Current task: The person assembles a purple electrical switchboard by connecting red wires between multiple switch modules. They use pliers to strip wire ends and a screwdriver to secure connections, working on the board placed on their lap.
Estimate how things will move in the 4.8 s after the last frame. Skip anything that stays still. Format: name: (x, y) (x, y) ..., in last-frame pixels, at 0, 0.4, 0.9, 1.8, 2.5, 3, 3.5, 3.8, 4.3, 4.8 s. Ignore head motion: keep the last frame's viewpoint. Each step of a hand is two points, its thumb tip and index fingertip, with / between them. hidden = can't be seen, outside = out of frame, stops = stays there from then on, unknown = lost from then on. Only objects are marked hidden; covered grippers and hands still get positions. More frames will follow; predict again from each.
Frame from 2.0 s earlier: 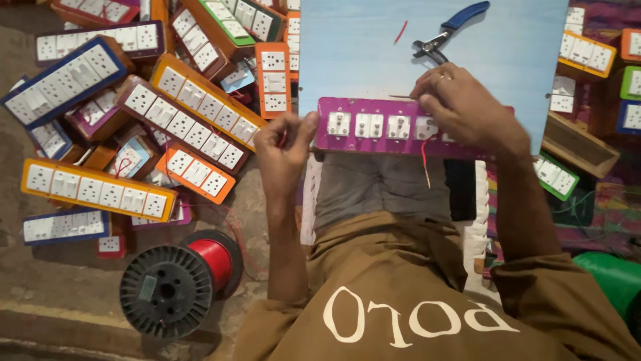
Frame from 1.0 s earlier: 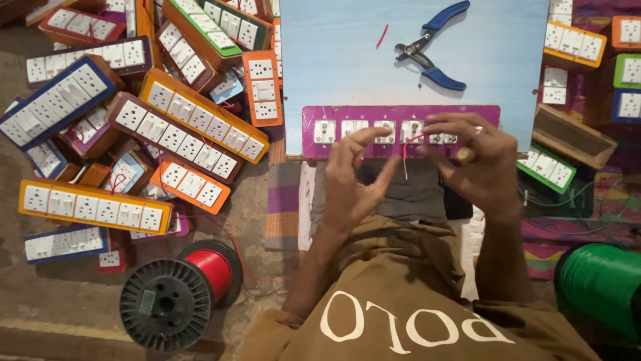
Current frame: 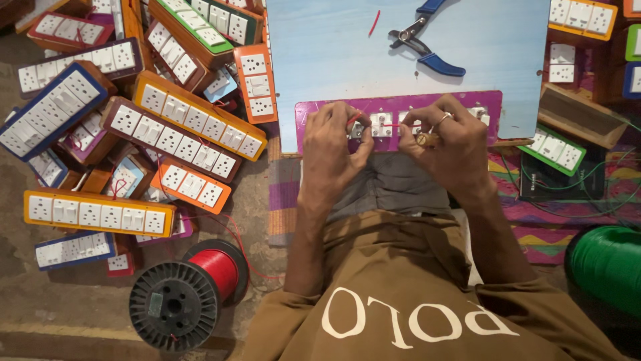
yellow-handled screwdriver: (425, 138) (412, 131) (409, 131) (386, 116) (371, 121) (371, 126) (370, 131) (366, 137) (376, 90) (398, 88)
purple switchboard: (399, 123) (398, 124) (399, 125) (409, 123) (411, 123) (415, 111) (415, 117) (407, 118) (399, 118) (395, 121)
left hand: (370, 131)/(359, 120) (353, 136)/(344, 118) (354, 133)/(347, 119) (363, 134)/(348, 115) (356, 133)/(336, 113) (345, 144)/(357, 123) (367, 143)/(344, 111) (340, 138)/(334, 118) (356, 121)/(340, 117) (364, 126)/(350, 121)
right hand: (402, 126)/(409, 118) (392, 128)/(397, 117) (393, 130)/(398, 119) (386, 114)/(405, 94) (363, 127)/(360, 107) (364, 136)/(373, 119) (362, 143)/(362, 112) (365, 144)/(374, 123) (380, 86)/(376, 78) (411, 77)/(408, 81)

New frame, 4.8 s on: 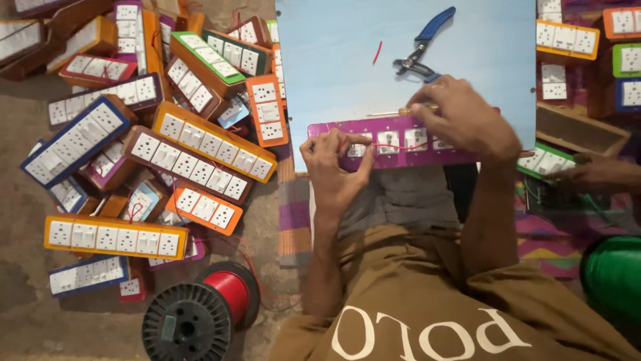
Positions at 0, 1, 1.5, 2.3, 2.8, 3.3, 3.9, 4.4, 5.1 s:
yellow-handled screwdriver: (403, 111) (375, 149) (387, 146) (387, 146) (393, 146) (413, 151) (501, 132) (503, 137) (494, 143)
purple switchboard: (403, 141) (405, 138) (406, 138) (404, 139) (406, 140) (407, 142) (380, 140) stops
short red wire: (389, 146) hidden hidden hidden (402, 147) (389, 146) (373, 145) stops
left hand: (373, 147)/(360, 142) (373, 147)/(344, 150) (370, 148)/(349, 149) (380, 149)/(350, 151) (374, 150)/(358, 145) (377, 151)/(369, 141) (459, 142)/(448, 132) (455, 144)/(442, 140) (432, 154)/(434, 146)
right hand: (414, 102)/(412, 104) (373, 145)/(371, 129) (378, 146)/(371, 132) (376, 149)/(375, 128) (378, 152)/(388, 130) (409, 147)/(415, 132) (500, 131)/(516, 115) (482, 141)/(503, 125) (496, 142)/(487, 137)

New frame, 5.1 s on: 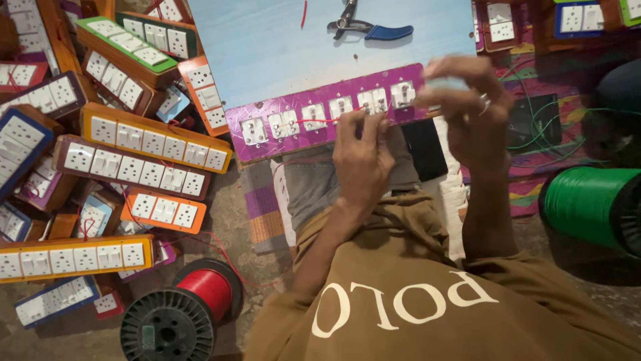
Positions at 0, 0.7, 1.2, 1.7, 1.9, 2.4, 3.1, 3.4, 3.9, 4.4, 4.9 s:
yellow-handled screwdriver: (433, 106) (430, 104) (425, 104) (431, 106) (430, 109) (429, 109) (326, 82) stops
blue-handled pliers: (358, 20) (358, 20) (358, 20) (358, 20) (358, 20) (358, 20) (358, 20) outside (456, 91) (390, 146) (409, 150)
long red wire from spool: (285, 172) (282, 168) (281, 180) (280, 189) (281, 190) (281, 187) (280, 178) (276, 180) (278, 182) (280, 185) (280, 177)
left hand: (382, 124)/(381, 115) (388, 139)/(393, 114) (387, 136)/(391, 108) (393, 123)/(401, 100) (393, 120)/(408, 99) (393, 115)/(409, 96) (419, 110)/(406, 95) (415, 106)/(407, 95) (394, 116)/(396, 93) (375, 126)/(368, 118) (378, 155)/(371, 144)
right hand: (441, 101)/(432, 97) (436, 92)/(430, 97) (442, 91)/(430, 94) (434, 101)/(441, 87) (435, 103)/(441, 89) (442, 102)/(444, 85) (356, 41)/(355, 18) (376, 34)/outside (464, 95)/(435, 102) (379, 160)/(376, 157) (399, 162)/(408, 139)

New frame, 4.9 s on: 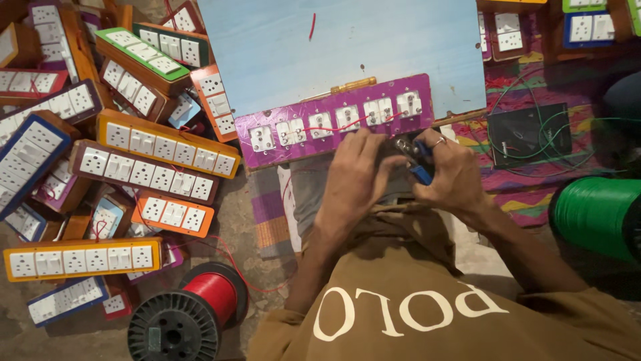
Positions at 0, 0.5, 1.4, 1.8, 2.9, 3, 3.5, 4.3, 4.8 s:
yellow-handled screwdriver: (343, 88) (343, 88) (343, 88) (343, 88) hidden hidden (419, 103) (418, 94) (428, 122)
blue-handled pliers: (416, 156) (443, 131) (435, 118) (464, 71) (370, 54) stops
purple switchboard: (334, 121) (334, 121) (334, 121) (334, 121) (321, 117) (322, 116) (326, 113) (325, 89) (341, 114)
long red wire from spool: (290, 180) (295, 195) (264, 204) (265, 200) (258, 191) (259, 191) (263, 190) hidden hidden
left hand: (386, 161)/(379, 151) (397, 128)/(392, 119) (399, 109)/(395, 101) (423, 100)/(393, 102) (383, 114)/(369, 94) (379, 114)/(372, 93) (371, 115)/(375, 90) (375, 86)/(375, 63) (389, 112)/(391, 90)
right hand: (407, 169)/(416, 147) (424, 141)/(443, 106) (427, 132)/(431, 108) (447, 87)/(453, 54) (513, 25)/(497, 13) (441, 83)/(437, 69) (401, 107)/(396, 90) (401, 91)/(408, 83) (407, 120)/(411, 107)

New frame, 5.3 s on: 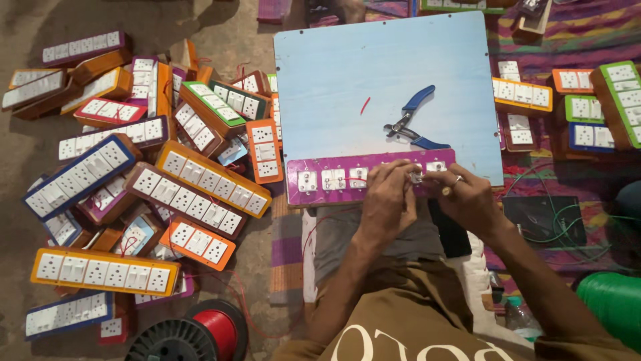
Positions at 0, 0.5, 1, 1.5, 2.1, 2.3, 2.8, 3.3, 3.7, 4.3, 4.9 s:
yellow-handled screwdriver: (445, 190) (444, 193) (439, 179) (437, 177) (429, 181) (428, 181) (432, 182) (442, 184) (438, 178) (423, 179) (423, 179)
long red wire from spool: (317, 225) (316, 230) (312, 230) (307, 232) (306, 228) (307, 229) (311, 230) (324, 232) (323, 232) (320, 229) (319, 239)
left hand: (409, 188)/(416, 167) (417, 191)/(415, 172) (419, 186)/(408, 181) (415, 184)/(405, 183) (414, 187)/(399, 186) (416, 188)/(398, 189) (418, 189)/(403, 192) (423, 196)/(401, 193) (413, 192)/(400, 186) (410, 191)/(399, 181) (392, 215)/(398, 192)
right hand: (430, 186)/(427, 175) (429, 186)/(430, 175) (449, 169)/(461, 160) (441, 173)/(447, 157) (436, 180)/(451, 157) (440, 178)/(445, 155) (440, 183)/(442, 161) (448, 180)/(455, 167) (440, 183)/(454, 169) (434, 181)/(434, 166) (434, 178)/(427, 178)

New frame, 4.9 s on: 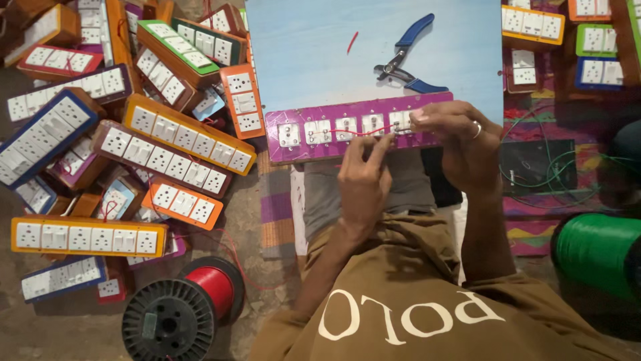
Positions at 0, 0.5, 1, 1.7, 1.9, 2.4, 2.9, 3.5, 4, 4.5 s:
yellow-handled screwdriver: (421, 125) (415, 129) (421, 127) (424, 123) (427, 123) (425, 115) (447, 121) hidden hidden hidden
long red wire from spool: (302, 191) (309, 191) (300, 180) (300, 175) (299, 175) (297, 175) (305, 177) (315, 180) (332, 186) (333, 181)
left hand: (381, 160)/(389, 135) (380, 151)/(385, 127) (410, 140)/(383, 125) (402, 133)/(385, 120) (402, 136)/(387, 123) (402, 131)/(389, 116) (407, 134)/(390, 113) (410, 135)/(401, 119) (408, 141)/(408, 129) (407, 142)/(401, 127)
right hand: (431, 119)/(423, 120) (429, 122)/(419, 122) (434, 120)/(430, 109) (429, 122)/(428, 100) (422, 122)/(427, 101) (426, 124)/(425, 95) (474, 104)/(482, 85) (429, 186)/(455, 175) (438, 185)/(457, 173) (439, 201)/(452, 182)

